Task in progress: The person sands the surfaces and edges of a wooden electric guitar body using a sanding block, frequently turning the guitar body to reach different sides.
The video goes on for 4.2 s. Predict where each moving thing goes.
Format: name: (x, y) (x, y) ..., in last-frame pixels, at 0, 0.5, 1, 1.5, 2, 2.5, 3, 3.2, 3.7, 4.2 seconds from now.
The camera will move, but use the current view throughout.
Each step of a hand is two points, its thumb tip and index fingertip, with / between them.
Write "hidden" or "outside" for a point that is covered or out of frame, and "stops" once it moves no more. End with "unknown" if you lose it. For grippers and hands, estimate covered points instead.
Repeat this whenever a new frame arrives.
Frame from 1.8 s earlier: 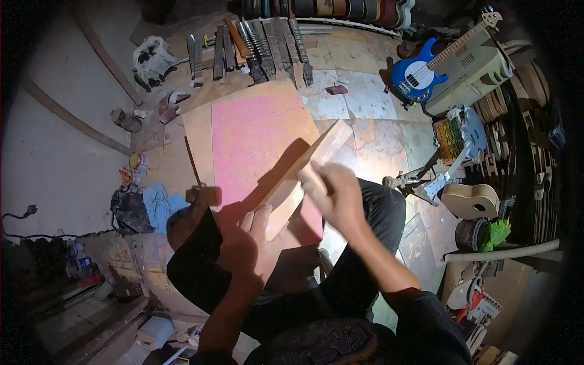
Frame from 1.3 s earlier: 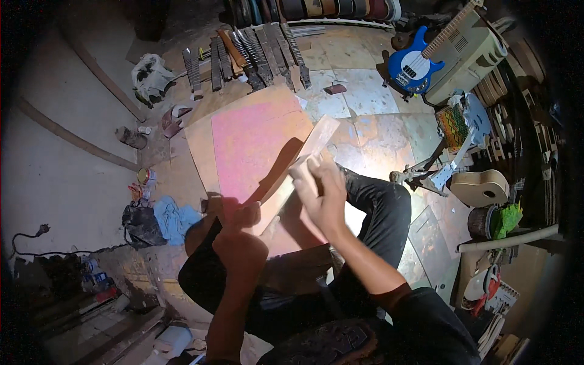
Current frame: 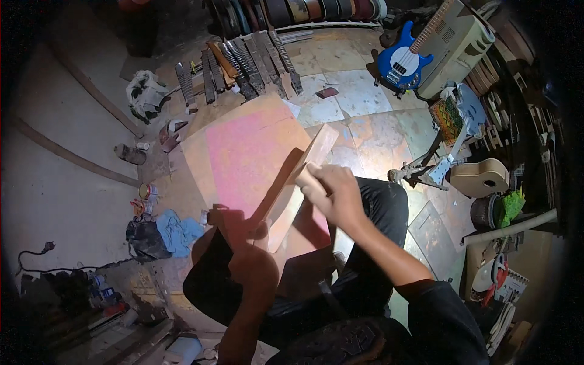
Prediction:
unfinished wooden electric guitar body: (288, 196) (286, 196) (285, 199) (292, 181) (278, 196) (283, 199) (279, 199) (287, 201) stops
small sanding block: (309, 182) (305, 184) (311, 157) (317, 134) (295, 174) (306, 172) (299, 190) (309, 175) (312, 180) (308, 184)
left hand: (257, 244)/(251, 234) (272, 232)/(258, 220) (273, 235)/(259, 221) (281, 211)/(287, 186) (270, 221)/(256, 216) (283, 220)/(265, 220) (283, 221)/(266, 219) (288, 224)/(270, 222) stops
right hand: (304, 198)/(308, 178) (296, 203)/(300, 180) (307, 166)/(311, 148) (314, 140)/(321, 121) (299, 177)/(299, 159) (303, 182)/(306, 160) (300, 199)/(304, 176) (306, 194)/(309, 173) (311, 197)/(312, 175) (306, 200)/(309, 178)

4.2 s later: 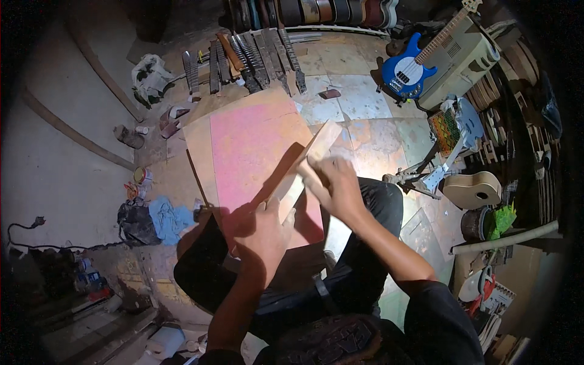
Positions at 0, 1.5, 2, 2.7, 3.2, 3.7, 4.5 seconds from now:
unfinished wooden electric guitar body: (290, 187) (286, 188) (286, 188) (287, 186) (288, 182) (284, 173) (286, 200)
small sanding block: (310, 173) (305, 180) (304, 184) (309, 174) (331, 148) (309, 131) (340, 150)
left hand: (289, 215)/(273, 209) (285, 214)/(271, 201) (287, 211)/(275, 198) (285, 210)/(270, 201) (278, 212)/(273, 204) (279, 195)/(278, 167) (295, 232)/(300, 204)
right hand: (307, 189)/(311, 168) (303, 197)/(305, 175) (300, 199)/(302, 178) (305, 191)/(307, 172) (326, 161)/(329, 140) (310, 140)/(315, 121) (338, 157)/(344, 138)

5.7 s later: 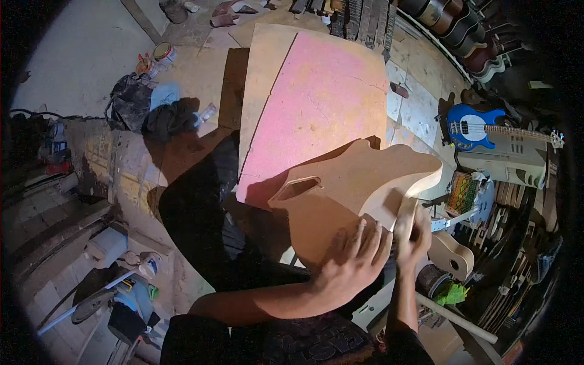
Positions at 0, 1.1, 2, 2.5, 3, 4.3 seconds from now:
unfinished wooden electric guitar body: (351, 193) (355, 207) (355, 207) (356, 208) (355, 208) (344, 195)
small sanding block: (406, 215) (419, 217) (418, 216) (419, 215) (417, 215) (409, 191)
left hand: (373, 260)/(383, 231) (328, 278)/(318, 226) (294, 234)/(277, 196) (291, 228)/(284, 191) (279, 211)/(291, 181) (360, 250)/(359, 207)
right hand: (400, 222)/(413, 208) (411, 226)/(426, 218) (410, 225)/(426, 216) (410, 223)/(426, 215) (407, 224)/(423, 215) (403, 199)/(413, 185)

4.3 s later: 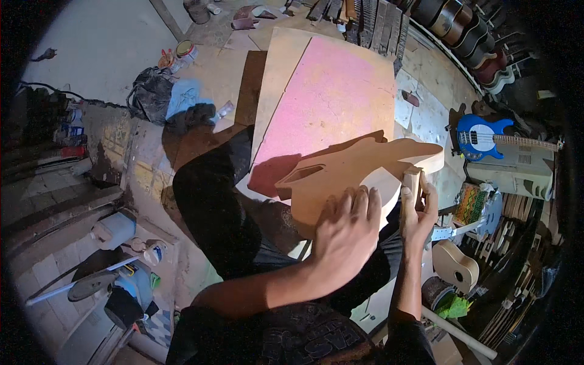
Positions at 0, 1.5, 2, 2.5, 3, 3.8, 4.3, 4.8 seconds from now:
unfinished wooden electric guitar body: (349, 182) (350, 176) (349, 170) (359, 170) (375, 166) (388, 164) (386, 164) (380, 165)
small sanding block: (412, 184) (390, 218) (388, 217) (383, 210) (397, 181) (435, 152) (431, 150) (411, 155)
left hand: (362, 236)/(362, 192) (363, 220)/(363, 192) (362, 218)/(362, 187) (362, 212)/(361, 183) (358, 203)/(354, 177) (358, 194)/(353, 168) stops
right hand: (406, 191)/(416, 179) (394, 211)/(405, 202) (393, 210)/(404, 201) (384, 208)/(397, 202) (388, 190)/(401, 178) (419, 161)/(425, 152) (419, 157)/(427, 150) (411, 160)/(419, 151)

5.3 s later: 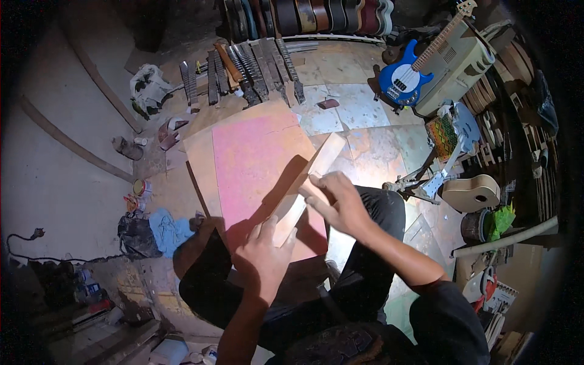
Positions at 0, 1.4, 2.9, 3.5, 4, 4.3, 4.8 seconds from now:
unfinished wooden electric guitar body: (288, 203) (295, 183) (288, 202) (296, 198) (298, 197) (294, 198) (302, 191)
small sanding block: (313, 191) (324, 136) (305, 180) (318, 172) (321, 173) (313, 193) (332, 155)
left hand: (292, 231)/(275, 216) (279, 214)/(282, 190) (288, 219)/(272, 209) (297, 219)/(280, 213) (300, 219)/(282, 213) (298, 219)/(281, 213) (290, 217)/(290, 197)
right hand: (315, 194)/(318, 177) (325, 146)/(330, 129) (310, 187)/(309, 173) (313, 188)/(318, 170) (317, 192)/(319, 174) (314, 202)/(316, 182) (332, 163)/(335, 147)

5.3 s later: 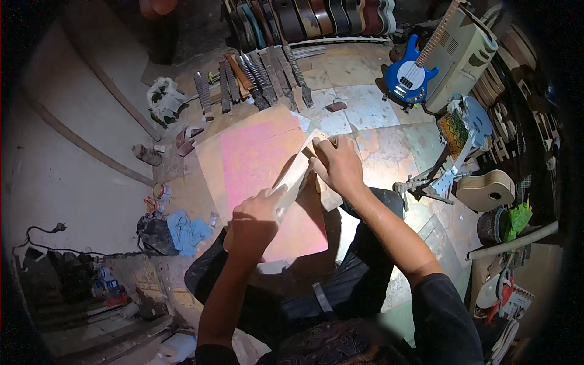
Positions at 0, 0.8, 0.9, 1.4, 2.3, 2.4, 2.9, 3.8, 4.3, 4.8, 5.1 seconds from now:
unfinished wooden electric guitar body: (288, 186) (279, 200) (279, 199) (275, 203) (288, 189) (285, 189) (282, 201) (281, 208) (278, 211) (281, 210) (286, 211)
small sanding block: (316, 151) (294, 195) (295, 185) (288, 197) (314, 164) (311, 165) (298, 209) (305, 192) (311, 198) (309, 181) (313, 183)
left hand: (279, 210)/(282, 184) (278, 219)/(264, 208) (276, 219)/(263, 211) (277, 219)/(267, 215) (284, 214)/(291, 189) (287, 211)/(293, 186) (280, 230)/(263, 220) (297, 244)/(274, 223) (298, 244)/(281, 231) (301, 244)/(285, 224) (307, 250)/(286, 229)
right hand: (316, 161)/(319, 144) (289, 197)/(294, 178) (288, 201)/(294, 182) (287, 208)/(292, 189) (312, 176)/(317, 154) (313, 176)/(316, 155) (300, 215)/(301, 192) (305, 203)/(305, 184) (316, 200)/(313, 183) (313, 189)/(310, 175) (312, 208)/(309, 187)

